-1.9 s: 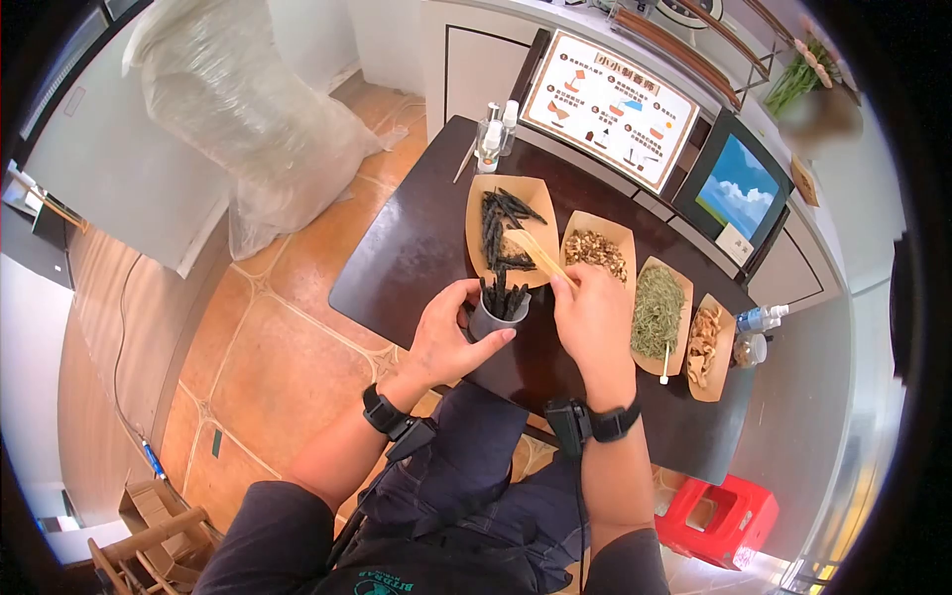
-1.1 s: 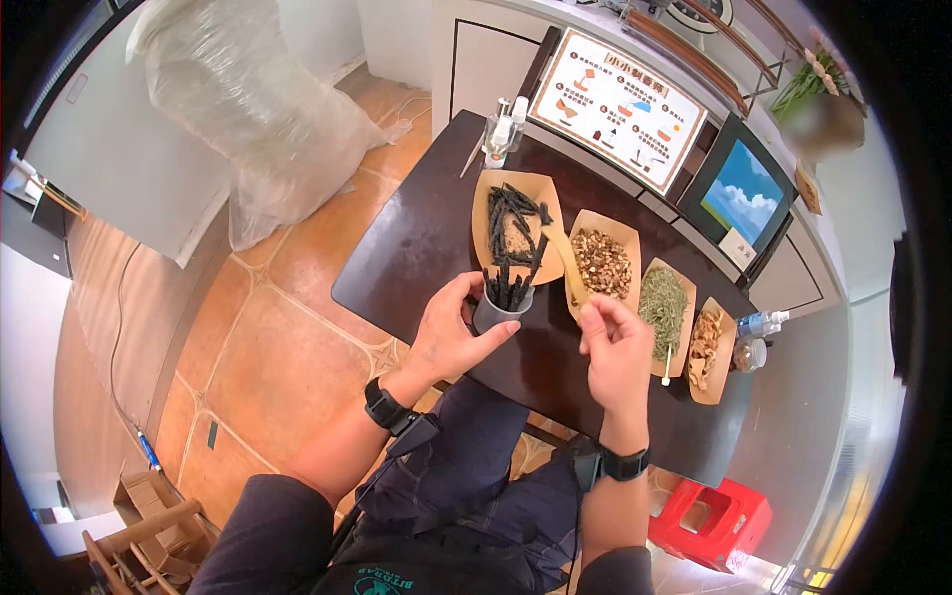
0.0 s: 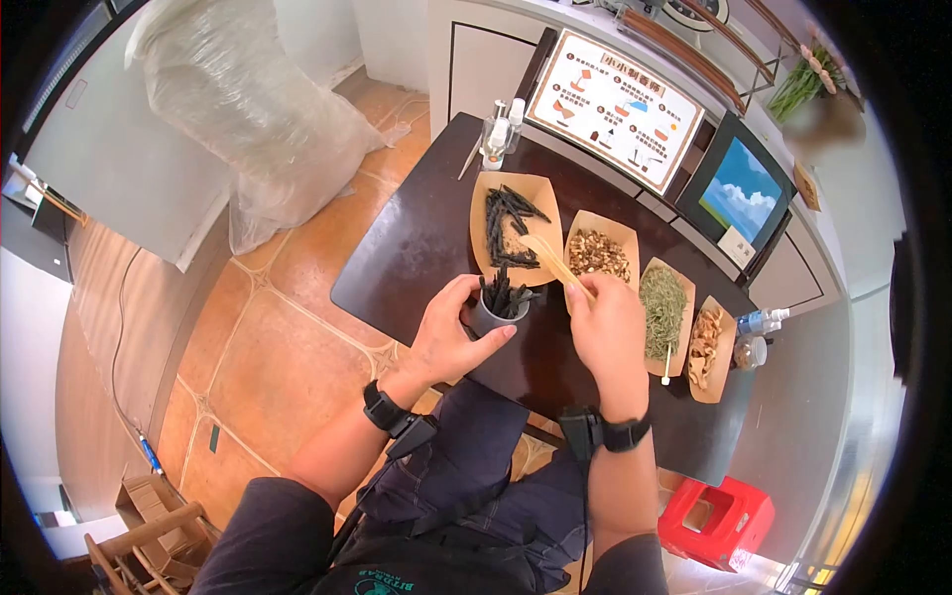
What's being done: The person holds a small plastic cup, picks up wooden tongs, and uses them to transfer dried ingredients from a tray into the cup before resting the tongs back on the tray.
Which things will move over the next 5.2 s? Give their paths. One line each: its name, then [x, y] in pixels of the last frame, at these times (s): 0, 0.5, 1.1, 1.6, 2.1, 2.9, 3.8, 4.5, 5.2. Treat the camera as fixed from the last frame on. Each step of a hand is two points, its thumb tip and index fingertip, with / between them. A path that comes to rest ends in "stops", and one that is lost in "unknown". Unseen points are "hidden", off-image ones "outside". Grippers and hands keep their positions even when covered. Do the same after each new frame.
wooden tongs: [555, 265] [527, 238] [549, 305] [570, 286] [530, 240] [536, 310] [551, 246] [542, 320] [549, 267]
right hand: [572, 286]/[582, 292] [544, 258]/[556, 269] [571, 335]/[579, 326] [584, 314]/[591, 309] [545, 259]/[557, 264] [559, 344]/[566, 334] [568, 266]/[575, 269] [572, 346]/[578, 338] [569, 286]/[579, 285]

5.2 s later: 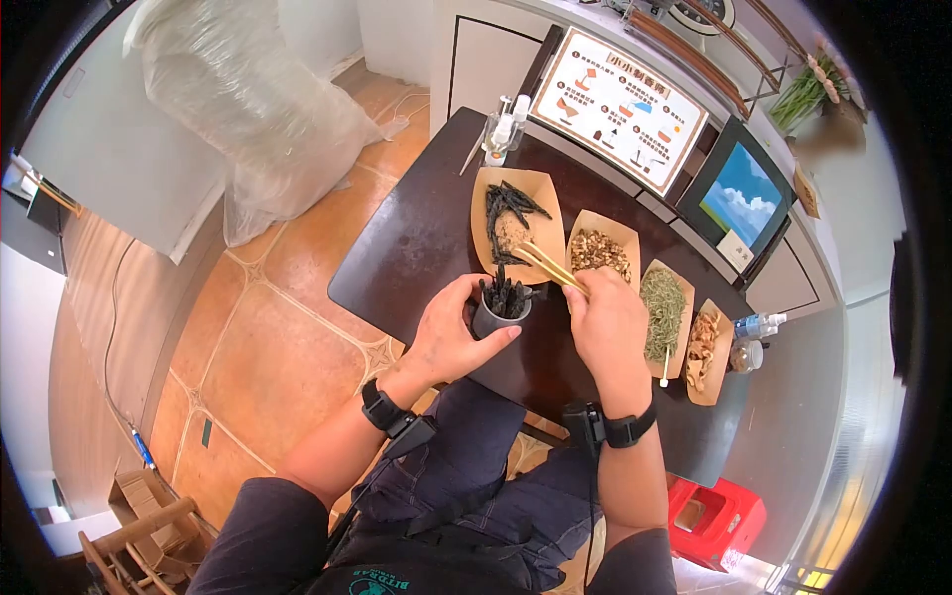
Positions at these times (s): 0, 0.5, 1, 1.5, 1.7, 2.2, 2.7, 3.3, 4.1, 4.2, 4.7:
wooden tongs: [552, 266] [565, 257] [537, 319] [563, 258] [536, 230] [533, 235] [530, 248] [554, 253] [574, 250] [580, 255] [552, 318]
dark dried stick: hidden hidden hidden hidden hidden hidden hidden hidden [527, 229] [531, 226] [509, 288]
right hand: [571, 286]/[581, 286] [587, 278]/[594, 277] [560, 348]/[563, 345] [576, 281]/[582, 280] [550, 250]/[558, 251] [550, 251]/[557, 259] [549, 266]/[561, 269] [572, 278]/[585, 280] [586, 273]/[590, 274] [595, 280]/[597, 282] [582, 344]/[587, 336]

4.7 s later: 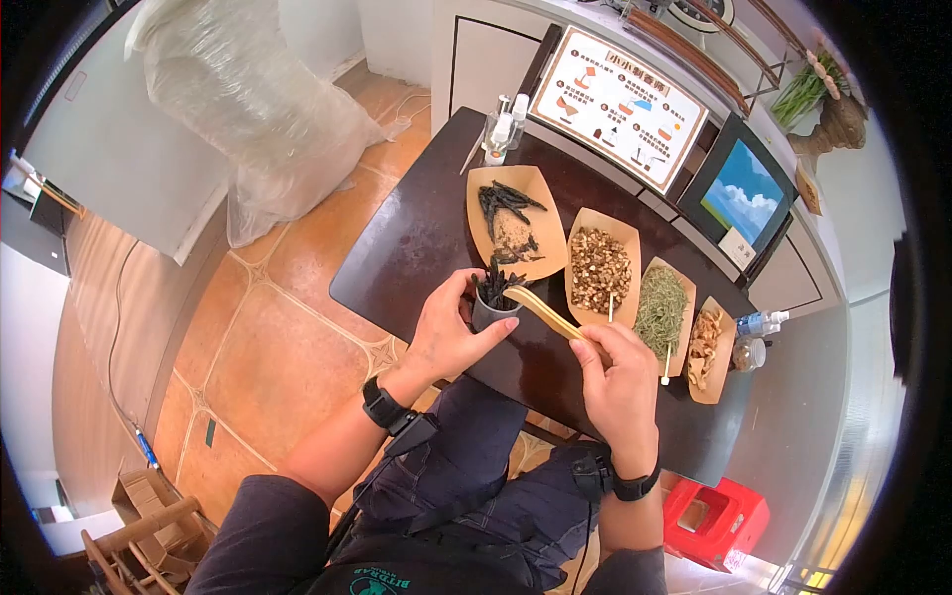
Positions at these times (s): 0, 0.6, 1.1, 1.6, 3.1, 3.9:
wooden tongs: [550, 315] [538, 233] [527, 226] [581, 269] [582, 261] [582, 257]
dark dried stick: hidden hidden [502, 227] [539, 240] hidden hidden
right hand: [581, 342]/[586, 334] [555, 251]/[566, 256] [544, 243]/[554, 250] [592, 311]/[590, 309] [599, 286]/[605, 283] [597, 284]/[603, 284]

